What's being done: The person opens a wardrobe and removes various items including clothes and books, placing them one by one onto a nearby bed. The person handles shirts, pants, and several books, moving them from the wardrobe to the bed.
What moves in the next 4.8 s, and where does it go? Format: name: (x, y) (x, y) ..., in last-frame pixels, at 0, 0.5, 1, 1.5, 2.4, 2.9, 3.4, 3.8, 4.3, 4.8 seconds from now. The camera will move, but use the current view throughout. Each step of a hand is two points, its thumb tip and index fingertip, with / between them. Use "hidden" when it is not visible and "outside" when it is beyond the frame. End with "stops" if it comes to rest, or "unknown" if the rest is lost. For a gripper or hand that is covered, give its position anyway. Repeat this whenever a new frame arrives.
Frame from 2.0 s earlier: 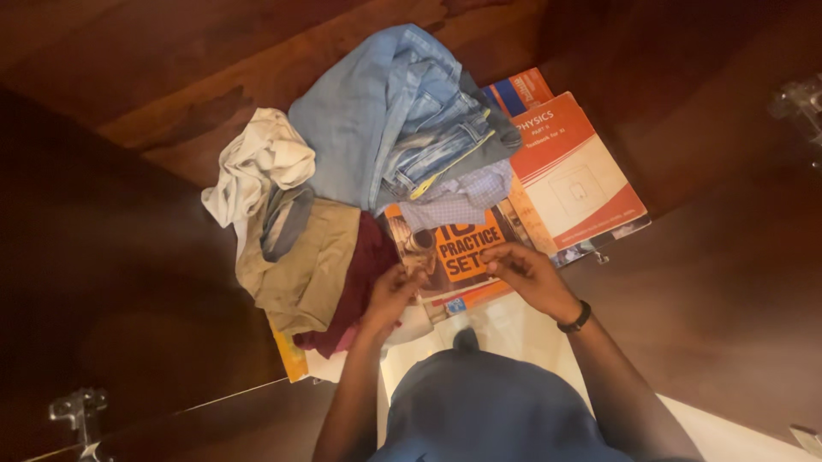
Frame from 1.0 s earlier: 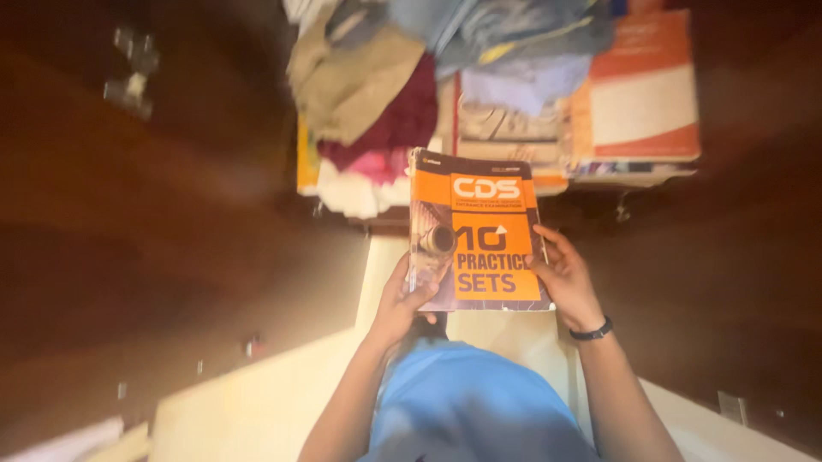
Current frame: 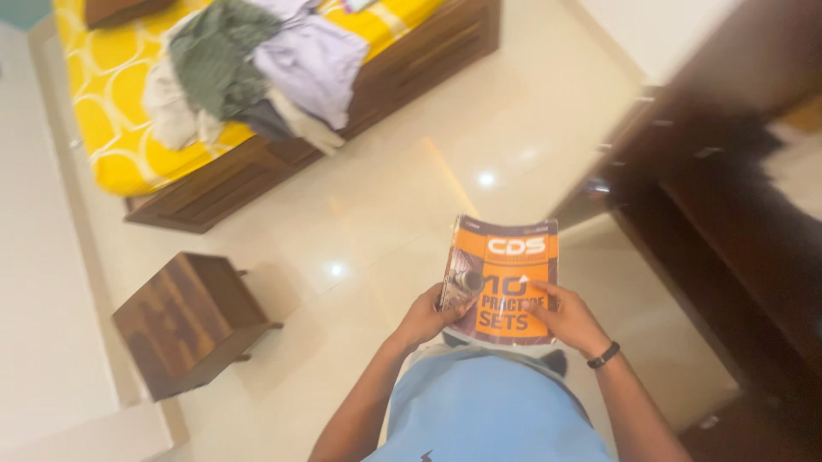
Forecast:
orange CDS practice sets book: (501, 281) (378, 267) (367, 196) (330, 101) outside outside outside outside hidden hidden
left hand: (466, 307)/(461, 290) (364, 312)/(363, 285) (356, 246)/(356, 230) (333, 169)/(331, 157) (273, 90)/(272, 88) (293, 89)/(303, 87) (326, 233)/(342, 231) (334, 317)/(352, 314) (438, 286)/(455, 285) (609, 293)/(621, 289)
right hand: (524, 305)/(530, 286) (426, 293)/(433, 277) (419, 229)/(425, 216) (384, 139)/(390, 125) (292, 49)/(302, 39) (310, 73)/(317, 72) (365, 247)/(373, 243) (373, 345)/(383, 340) (471, 329)/(481, 325) (710, 376)/(721, 351)

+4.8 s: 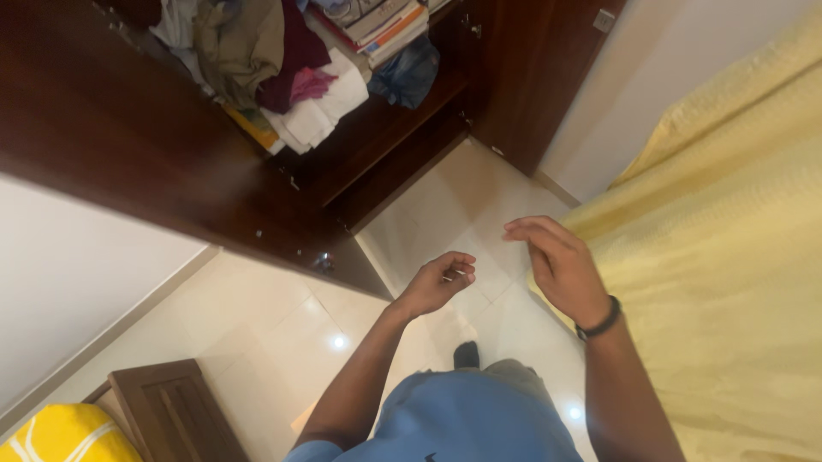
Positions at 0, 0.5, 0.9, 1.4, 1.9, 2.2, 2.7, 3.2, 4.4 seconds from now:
physics textbook with Indian flag on back: hidden outside outside outside outside outside outside outside (429, 72)
left hand: (472, 277)/(471, 264) (476, 144)/(475, 137) (483, 58)/(484, 54) outside outside outside outside outside (377, 141)/(366, 128)
right hand: (531, 241)/(509, 232) outside outside outside outside outside outside outside (429, 79)/(424, 84)

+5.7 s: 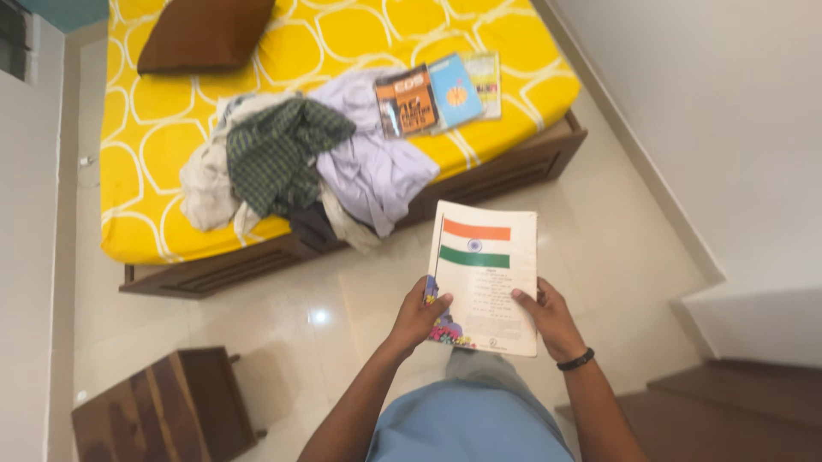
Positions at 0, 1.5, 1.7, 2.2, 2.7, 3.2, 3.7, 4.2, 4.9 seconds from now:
physics textbook with Indian flag on back: (483, 278) outside outside outside outside outside outside outside hidden
left hand: (450, 296)/(449, 286) (419, 54)/(400, 47) (421, 73)/(401, 59) (422, 78)/(413, 67) (423, 100)/(421, 93) (413, 131)/(418, 127) (418, 176)/(424, 170) (434, 260)/(445, 256) (542, 275)/(553, 280)
right hand: (515, 293)/(514, 280) (471, 52)/(491, 20) (470, 62)/(491, 38) (457, 65)/(473, 53) (444, 83)/(448, 77) (455, 117)/(455, 117) (461, 194)/(461, 192) (463, 318)/(466, 312) (521, 330)/(527, 326)

